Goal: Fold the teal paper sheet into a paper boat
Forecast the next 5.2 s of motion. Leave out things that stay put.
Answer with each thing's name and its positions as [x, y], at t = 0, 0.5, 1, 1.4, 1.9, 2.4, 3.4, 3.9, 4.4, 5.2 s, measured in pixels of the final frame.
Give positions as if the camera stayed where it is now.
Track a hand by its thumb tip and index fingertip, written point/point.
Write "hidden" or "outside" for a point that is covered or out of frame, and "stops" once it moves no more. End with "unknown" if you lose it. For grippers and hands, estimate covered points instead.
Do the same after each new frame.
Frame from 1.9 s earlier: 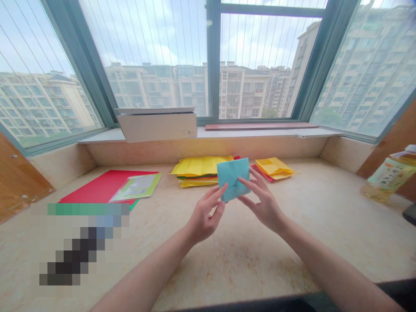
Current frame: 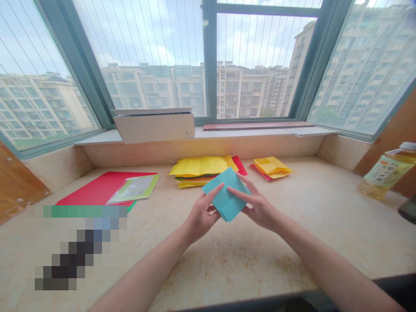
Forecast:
teal folded paper: [227, 195] [228, 194] [229, 198] [230, 202] [230, 203] [231, 200] [231, 209] [227, 201] [227, 202] [233, 190]
left hand: [225, 209]/[223, 185] [225, 209]/[223, 183] [223, 210]/[228, 191] [224, 215]/[230, 194] [222, 214]/[231, 197] [223, 206]/[229, 193] [226, 200]/[223, 193] [216, 189]/[215, 188] [217, 193]/[215, 189] [219, 193]/[225, 195]
right hand: [239, 204]/[230, 190] [239, 204]/[230, 188] [243, 201]/[230, 190] [240, 208]/[229, 195] [239, 209]/[230, 197] [240, 199]/[235, 195] [236, 201]/[234, 183] [241, 191]/[235, 180] [242, 191]/[234, 186] [252, 179]/[243, 179]

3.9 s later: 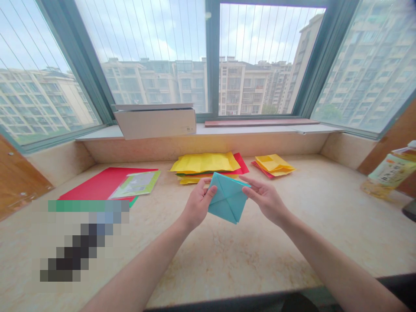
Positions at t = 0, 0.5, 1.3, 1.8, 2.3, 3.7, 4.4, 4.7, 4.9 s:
teal folded paper: [228, 198] [228, 199] [234, 187] [237, 190] [236, 191] [238, 190] [238, 194] stops
left hand: [218, 186]/[216, 185] [219, 190]/[217, 186] [220, 190]/[227, 192] [228, 199]/[229, 204] [223, 194]/[227, 205] [222, 192]/[228, 204] [221, 193]/[227, 209] stops
right hand: [242, 189]/[237, 177] [243, 188]/[235, 183] [255, 176]/[245, 176] [244, 191]/[244, 175] [245, 190]/[245, 182] [246, 190]/[244, 181] [245, 189]/[242, 188] stops

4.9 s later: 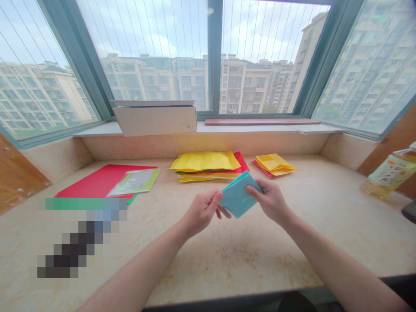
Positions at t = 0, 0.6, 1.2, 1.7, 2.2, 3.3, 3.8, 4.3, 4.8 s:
teal folded paper: [240, 194] [234, 185] [223, 190] [231, 191] [228, 192] [223, 197] [223, 195] [222, 190] [221, 191]
left hand: [224, 194]/[228, 205] [218, 186]/[221, 200] [202, 176]/[211, 176] [222, 191]/[220, 179] [220, 186]/[229, 194] [221, 186]/[227, 196] [223, 189]/[224, 196] [226, 193]/[228, 210] [223, 195]/[222, 209]
right hand: [246, 188]/[244, 189] [250, 183]/[243, 184] [246, 196]/[234, 186] [237, 195]/[233, 189] [238, 196]/[230, 193] [237, 212]/[223, 192] [235, 196]/[231, 206] [236, 194]/[230, 202] [237, 192]/[233, 210]

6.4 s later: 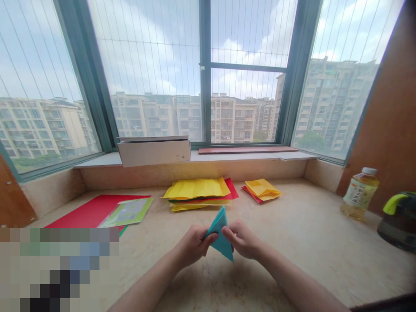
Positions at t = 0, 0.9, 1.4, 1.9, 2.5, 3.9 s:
teal folded paper: [222, 236] [216, 239] [214, 231] [212, 235] [210, 233] [216, 216]
left hand: [219, 235]/[215, 249] [210, 219]/[211, 234] [208, 216]/[208, 235] [209, 217]/[207, 234] [208, 215]/[208, 230] [218, 228]/[210, 205]
right hand: [220, 230]/[226, 249] [210, 223]/[211, 235] [222, 207]/[225, 230] [225, 205]/[227, 227] [219, 212]/[223, 236] [214, 224]/[220, 229]

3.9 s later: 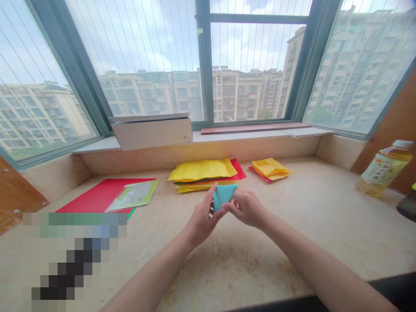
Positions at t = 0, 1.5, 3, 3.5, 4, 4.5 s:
left hand: [226, 208]/[216, 185] [223, 204]/[220, 185] [227, 207]/[222, 211] [224, 203]/[220, 217] [226, 207]/[225, 223] [224, 205]/[223, 226]
right hand: [221, 204]/[228, 209] [230, 199]/[220, 184] [227, 189]/[226, 193] [226, 189]/[221, 194] [228, 186]/[227, 199] [229, 184]/[227, 198]

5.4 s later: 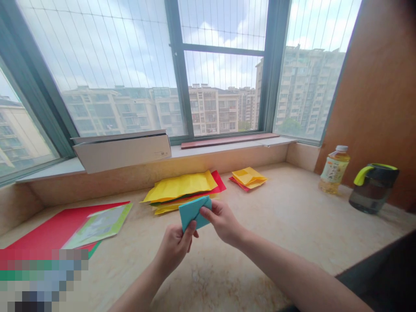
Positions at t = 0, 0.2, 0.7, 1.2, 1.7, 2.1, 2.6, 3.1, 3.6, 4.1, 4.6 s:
teal folded paper: [196, 213] [197, 213] [198, 217] [204, 234] [202, 232] [204, 236] [204, 228] [205, 220] [207, 222] [197, 211] [199, 213]
left hand: [197, 221]/[197, 241] [198, 221]/[196, 211] [195, 224]/[199, 215] [204, 224]/[201, 225] [199, 219]/[199, 223] [200, 217]/[200, 223] [192, 214]/[195, 220] [185, 219]/[188, 219] [213, 241]/[200, 218] [193, 222]/[189, 204] [203, 226]/[200, 209]
right hand: [203, 208]/[198, 214] [200, 212]/[200, 218] [206, 220]/[195, 215] [200, 217]/[200, 225] [200, 213]/[201, 224] [196, 214]/[202, 229] [203, 203]/[207, 219] [225, 188]/[216, 197] [231, 193]/[221, 200] [210, 211]/[211, 189] [208, 213]/[213, 195]

